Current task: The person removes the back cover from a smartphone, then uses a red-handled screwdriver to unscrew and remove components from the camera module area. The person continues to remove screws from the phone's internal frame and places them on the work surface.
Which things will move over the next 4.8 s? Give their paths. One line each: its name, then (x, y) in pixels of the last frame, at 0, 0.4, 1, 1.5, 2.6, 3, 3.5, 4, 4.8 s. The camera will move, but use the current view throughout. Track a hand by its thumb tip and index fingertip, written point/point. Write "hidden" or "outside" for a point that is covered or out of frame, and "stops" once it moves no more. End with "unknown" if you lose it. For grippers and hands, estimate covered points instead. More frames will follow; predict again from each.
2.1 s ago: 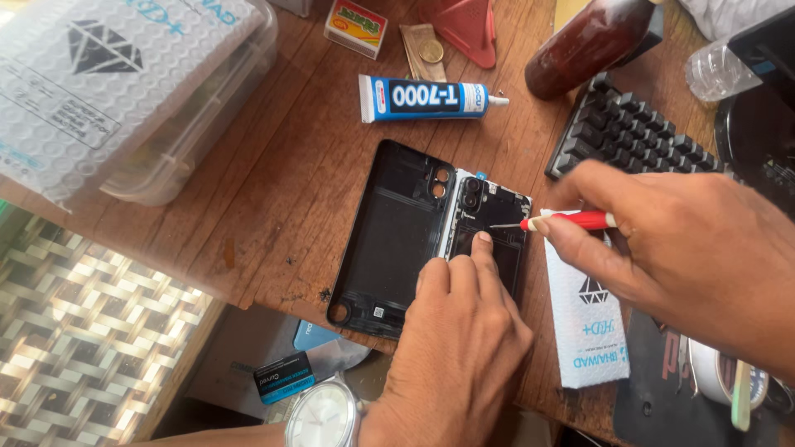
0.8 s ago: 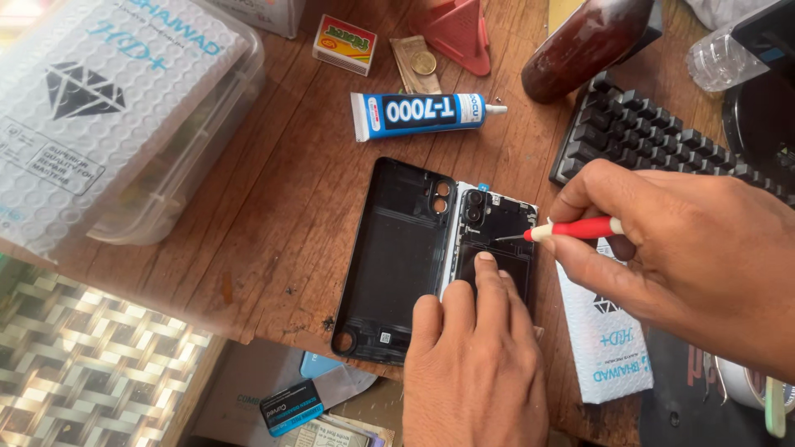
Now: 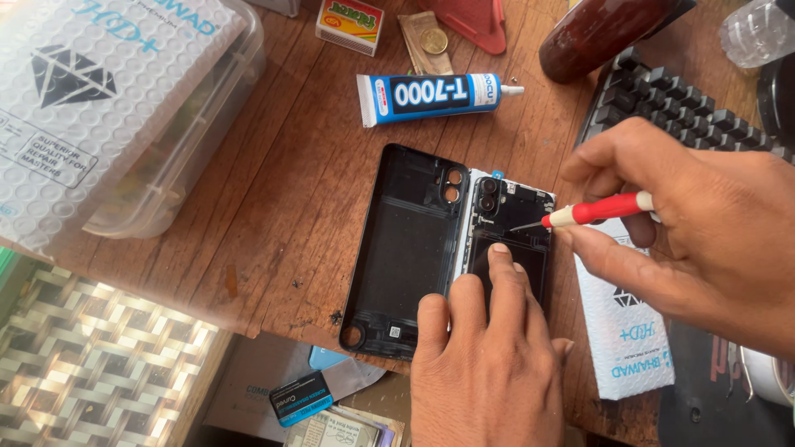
red and white screwdriver: (589, 212) (584, 225) (596, 214) (591, 217) (596, 214) (603, 205) outside (769, 283) (716, 276)
left hand: (566, 348)/(510, 266) (566, 355)/(505, 276) (561, 358)/(513, 280) (563, 359)/(508, 282) (559, 350)/(508, 287) (559, 352)/(506, 293) (553, 352)/(504, 282) (515, 339)/(489, 272) (460, 337)/(496, 273)
right hand: (557, 225)/(574, 188) (558, 245)/(578, 216) (546, 232)/(588, 221) (557, 241)/(570, 215) (546, 225)/(571, 209) (564, 222)/(583, 208) (773, 212)/(714, 224) (734, 284)/(731, 267) (685, 278)/(693, 266)

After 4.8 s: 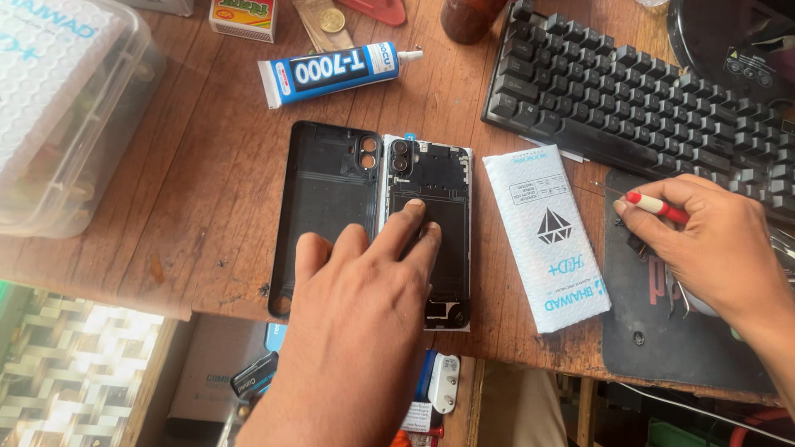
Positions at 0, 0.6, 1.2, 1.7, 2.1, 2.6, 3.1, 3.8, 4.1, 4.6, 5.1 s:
red and white screwdriver: (653, 205) (618, 226) (471, 312) (470, 308) (473, 307) (476, 306) (482, 287) (507, 349) (504, 350) (501, 347) (468, 341)
opened black smartphone: (432, 233) (432, 233) (432, 233) (432, 233) (432, 233) (432, 233) (432, 233) (432, 233) (432, 233) (432, 233) (419, 251)
left hand: (393, 293)/(422, 228) (369, 295)/(381, 261) (391, 384)/(397, 347) (395, 383)/(408, 341) (395, 370)/(406, 335) (395, 371)/(405, 333) (395, 369)/(407, 332) (395, 381)/(420, 344) (395, 377)/(421, 344) (395, 378)/(418, 341) (398, 266)/(423, 183)
right hand: (625, 211)/(633, 199) (588, 243)/(588, 251) (457, 328)/(442, 326) (459, 324)/(441, 324) (462, 325)/(443, 324) (460, 328)/(448, 316) (500, 315)/(483, 272) (533, 371)/(514, 355) (525, 375)/(508, 356) (548, 366)/(500, 351) (502, 361)/(476, 336)

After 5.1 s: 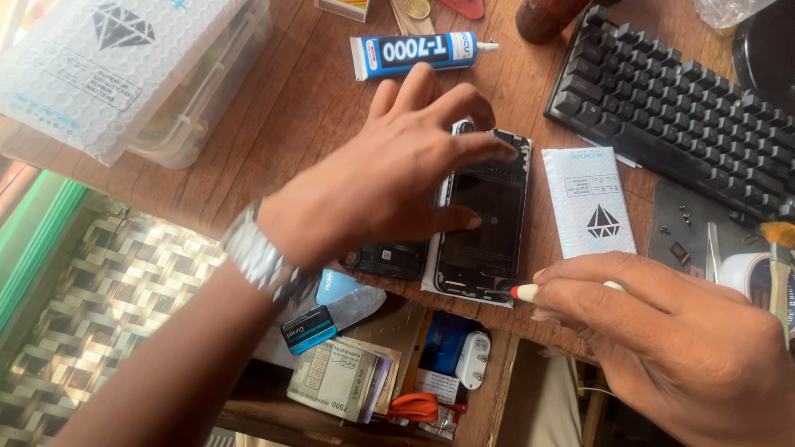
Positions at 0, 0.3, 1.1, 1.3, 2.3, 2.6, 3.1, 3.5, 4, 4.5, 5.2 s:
red and white screwdriver: (534, 294) (533, 289) (541, 307) (542, 321) (547, 304) (541, 302) (534, 328) (539, 312) (532, 318) (538, 315) (532, 311)
right hand: (564, 317)/(545, 288) (571, 317)/(549, 282) (544, 331)/(555, 297) (553, 350)/(573, 324) (550, 330)/(562, 289) (549, 330)/(553, 279) (543, 359)/(557, 329) (551, 339)/(555, 294) (535, 345)/(557, 332) (552, 344)/(552, 310) (544, 345)/(552, 299)

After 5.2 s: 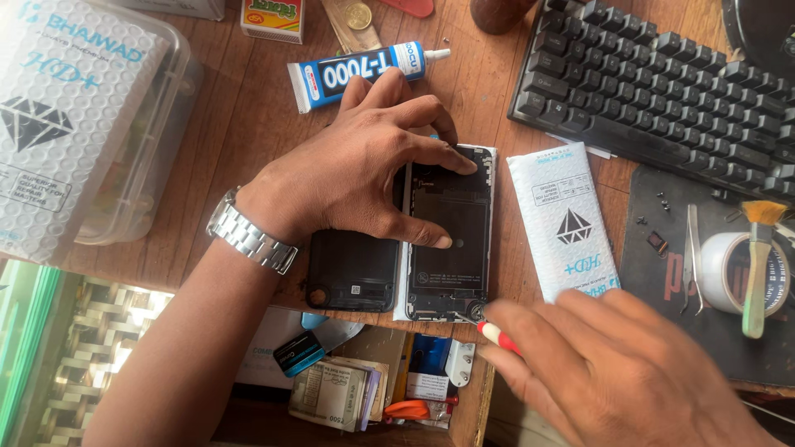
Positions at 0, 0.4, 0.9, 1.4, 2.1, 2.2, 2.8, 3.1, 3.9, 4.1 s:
red and white screwdriver: (501, 337) (498, 339) (582, 286) (740, 233) (685, 225) (677, 225) (684, 226) (699, 239) (468, 308) (468, 310)
left hand: (435, 260)/(460, 169) (433, 260)/(458, 169) (430, 254)/(457, 166) (420, 238)/(452, 161) (432, 244)/(460, 161) (430, 248)/(453, 161) (434, 245)/(453, 158) (434, 248)/(454, 160) (427, 253)/(452, 163) (428, 250)/(452, 165)
right hand: (511, 369)/(519, 324) (513, 372)/(521, 341) (597, 305)/(589, 272) (692, 222)/(700, 207) (651, 222)/(655, 211) (648, 228)/(653, 218) (653, 225)/(658, 221) (657, 237)/(664, 238) (448, 320)/(438, 307) (448, 324)/(440, 309)

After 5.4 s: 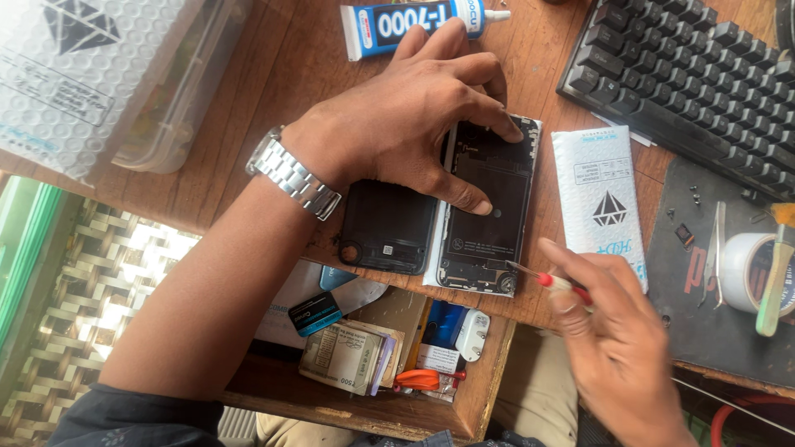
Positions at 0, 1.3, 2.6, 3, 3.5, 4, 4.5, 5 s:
red and white screwdriver: (562, 286) (540, 300) (521, 279) (517, 274) (518, 269) (510, 265) (520, 268) (551, 277)
opened black smartphone: (488, 205) (490, 190) (489, 187) (490, 188) (488, 185) (490, 186) (483, 179) (492, 170)
left hand: (466, 223)/(504, 132) (479, 198)/(504, 131) (477, 198)/(506, 128) (477, 201)/(510, 130) (476, 200)/(505, 126) (478, 199)/(506, 126) (475, 193)/(503, 122) (499, 185)/(528, 125)
right hand: (549, 298)/(547, 251) (552, 318)/(545, 306) (518, 308)/(536, 278) (517, 302)/(529, 266) (522, 302)/(542, 275) (504, 277)/(532, 273) (508, 286)/(543, 264) (525, 284)/(565, 271)

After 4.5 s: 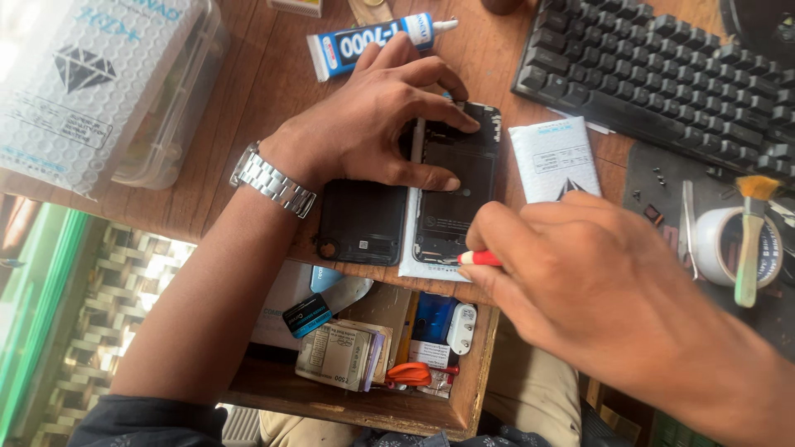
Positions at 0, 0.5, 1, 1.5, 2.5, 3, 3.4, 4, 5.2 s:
red and white screwdriver: (481, 258) (506, 263) (517, 284) (501, 291) (489, 317) (490, 301) (780, 193) (686, 211) (683, 208)
opened black smartphone: (458, 185) (467, 177) (477, 182) (470, 189) (461, 194) (462, 195) (455, 194) stops
left hand: (447, 198)/(466, 131) (465, 187)/(486, 131) (461, 206)/(493, 165) (450, 236)/(448, 203) (448, 233)/(438, 213) (446, 235)/(436, 217) (439, 230)/(432, 212) (440, 228)/(432, 208) (421, 234)/(431, 209)
right hand: (471, 276)/(500, 253) (484, 271)/(518, 256) (500, 296)/(533, 275) (481, 304)/(525, 282) (473, 330)/(517, 320) (464, 316)/(510, 300) (743, 202)/(766, 182) (659, 206)/(661, 197) (657, 200)/(667, 205)

